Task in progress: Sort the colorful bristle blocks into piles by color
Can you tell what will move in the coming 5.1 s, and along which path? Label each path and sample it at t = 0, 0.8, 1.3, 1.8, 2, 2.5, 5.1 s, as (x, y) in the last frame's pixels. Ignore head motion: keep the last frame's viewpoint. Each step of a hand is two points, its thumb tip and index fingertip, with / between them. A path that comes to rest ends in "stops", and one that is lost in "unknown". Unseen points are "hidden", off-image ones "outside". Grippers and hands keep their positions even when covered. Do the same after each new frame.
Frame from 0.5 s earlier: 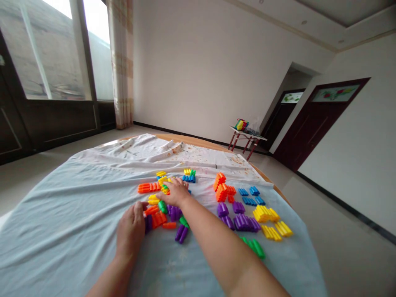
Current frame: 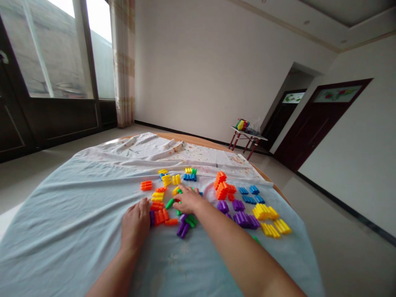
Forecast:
orange three-prong block: (147, 186) (147, 186) (155, 200) (146, 230) (158, 234) (153, 245) hidden
dark purple block: (152, 218) (152, 218) (152, 218) (152, 226) (152, 230) stops
left hand: (145, 203)/(150, 202) (143, 206)/(149, 202) (141, 205)/(147, 202) (133, 198)/(140, 192) unknown
right hand: (174, 205)/(174, 202) (152, 194)/(152, 190) (155, 207)/(152, 195) (141, 247)/(142, 222) (155, 247)/(157, 229) (145, 260)/(152, 230) unknown

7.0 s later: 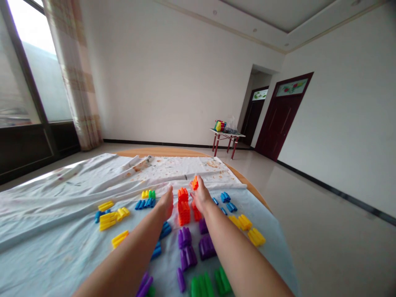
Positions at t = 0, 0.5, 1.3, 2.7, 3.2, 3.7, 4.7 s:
orange three-prong block: (195, 183) outside outside (198, 202) (196, 207) stops
orange ridged block: hidden (131, 262) (131, 262) (131, 262) (131, 262) (131, 262) (122, 259)
wide orange block: hidden (100, 294) (100, 294) (100, 294) (100, 294) (100, 294) outside
right hand: (199, 175)/(191, 181) outside outside (205, 202)/(197, 196) (199, 198)/(190, 191) (144, 235)/(146, 225) (120, 262)/(112, 259)

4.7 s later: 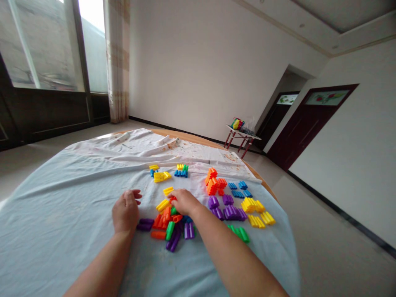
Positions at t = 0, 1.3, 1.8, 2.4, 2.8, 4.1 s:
orange ridged block: (173, 200) (224, 174) (223, 178) stops
right hand: (172, 202)/(166, 199) (227, 181)/(222, 170) (221, 178)/(221, 175) (230, 177)/(223, 169) (189, 209)/(180, 204) (194, 234)/(195, 211)

